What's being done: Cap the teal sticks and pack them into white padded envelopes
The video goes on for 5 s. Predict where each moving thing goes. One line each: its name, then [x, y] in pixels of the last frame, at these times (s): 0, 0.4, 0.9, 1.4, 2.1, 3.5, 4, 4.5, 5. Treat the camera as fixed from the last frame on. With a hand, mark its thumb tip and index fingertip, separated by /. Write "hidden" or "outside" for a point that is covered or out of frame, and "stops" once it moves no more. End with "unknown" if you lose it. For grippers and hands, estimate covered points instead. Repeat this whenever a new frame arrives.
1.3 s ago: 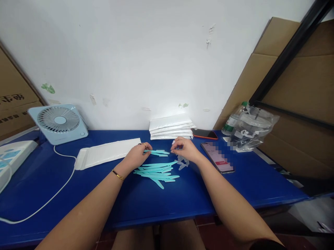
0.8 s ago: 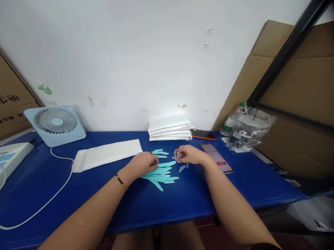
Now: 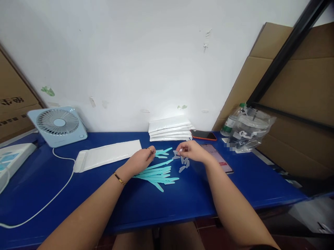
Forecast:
small clear plastic caps: [182, 159] [181, 159] [182, 161] [183, 162] [181, 161] [181, 165] [183, 166] [175, 165] [173, 164]
left hand: [155, 154]/[155, 158] [155, 152]/[155, 159] [155, 154]/[156, 162] [155, 155]/[156, 163] [157, 164]/[156, 166] [155, 166]/[154, 166] [158, 165]/[158, 162] [156, 168]/[156, 170] [155, 167]/[155, 168]
right hand: [178, 155]/[177, 154] [178, 150]/[177, 148] [175, 152]/[173, 152] [173, 153]/[172, 154] [179, 157]/[178, 158] [173, 164]/[173, 162] [172, 160]/[171, 160] [177, 166]/[175, 165] [173, 166]/[172, 164]

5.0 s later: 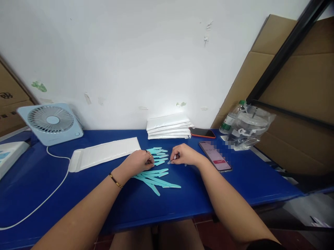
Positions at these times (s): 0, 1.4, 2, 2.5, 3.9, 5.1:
right hand: [172, 164]/[171, 162] [174, 166]/[173, 163] [170, 154]/[169, 155] [174, 160]/[175, 158] [165, 160]/[163, 159] unknown

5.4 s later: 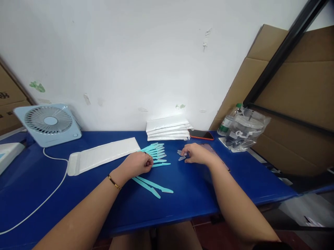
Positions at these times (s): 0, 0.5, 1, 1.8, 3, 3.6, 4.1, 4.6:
bunch of teal sticks: [155, 151] [155, 151] [155, 151] [155, 151] [155, 151] [155, 151] [153, 157] [160, 162]
small clear plastic caps: [181, 155] [171, 163] [181, 152] [173, 165] [177, 152] [166, 150] hidden hidden
left hand: [148, 166]/[149, 169] [148, 165]/[149, 168] [156, 171]/[156, 168] [153, 166]/[151, 169] [153, 160]/[151, 162] [155, 156]/[153, 158] [153, 171]/[149, 145] [154, 166]/[158, 160]
right hand: [187, 159]/[182, 156] [177, 163]/[175, 164] [183, 149]/[180, 151] [177, 168]/[176, 167] [179, 153]/[177, 151] [169, 149]/[168, 148] [166, 163]/[164, 156] [165, 167]/[162, 155]

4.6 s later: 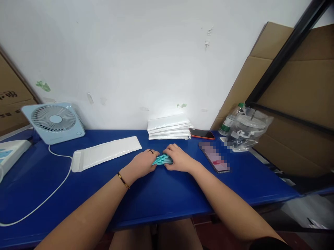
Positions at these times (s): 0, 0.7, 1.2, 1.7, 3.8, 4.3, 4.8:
bunch of teal sticks: [161, 160] [161, 163] [166, 155] [159, 147] [187, 148] [192, 147] [198, 145]
left hand: [155, 164]/[159, 158] [159, 172]/[158, 163] [157, 161]/[157, 157] unknown
right hand: [166, 166]/[163, 154] [165, 167]/[162, 161] [176, 138]/[168, 139] [152, 156]/[154, 142] [175, 139]/[179, 142] unknown

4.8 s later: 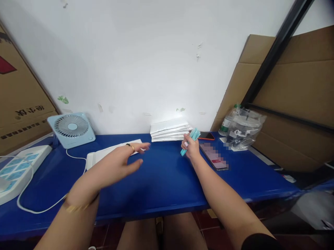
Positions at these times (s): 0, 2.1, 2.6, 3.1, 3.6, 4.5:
bunch of teal sticks: [190, 142] [180, 142] [173, 142] [169, 152] hidden hidden
white padded envelope: [112, 152] [150, 167] [143, 169] [140, 167] [142, 164] [145, 165]
left hand: [136, 161]/[139, 144] [161, 162]/[162, 138] [166, 160]/[166, 144] [161, 161]/[162, 155] [150, 168]/[163, 163] [147, 193]/[149, 196]
right hand: [184, 134]/[187, 139] [183, 132]/[181, 140] [165, 142]/[161, 142] [171, 138]/[163, 140] [173, 161]/[167, 161] [149, 179]/[144, 169]

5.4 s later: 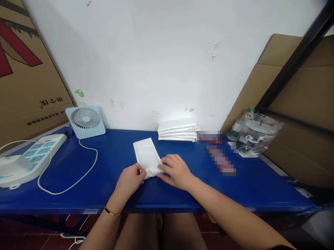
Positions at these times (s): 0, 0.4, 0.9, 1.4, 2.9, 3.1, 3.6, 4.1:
white padded envelope: [148, 157] [140, 148] [133, 132] [143, 132] stops
white padded envelope: [177, 123] [177, 123] [177, 123] [175, 123] [137, 140] [134, 138] [112, 125] [140, 124]
bunch of teal sticks: hidden hidden hidden hidden [167, 158] [164, 159] [156, 161] [153, 165]
left hand: [143, 171]/[142, 176] [130, 158]/[130, 157] [129, 160]/[129, 156] [136, 164]/[136, 158] [134, 129]/[128, 122] [129, 128]/[124, 120] [106, 113]/[108, 107] [147, 136]/[142, 115]
right hand: [159, 175]/[158, 169] [152, 154]/[150, 155] [147, 133]/[148, 125] [159, 129]/[155, 123] [163, 171]/[160, 152] [159, 170]/[157, 153] [161, 167]/[158, 155] [163, 172]/[158, 156]

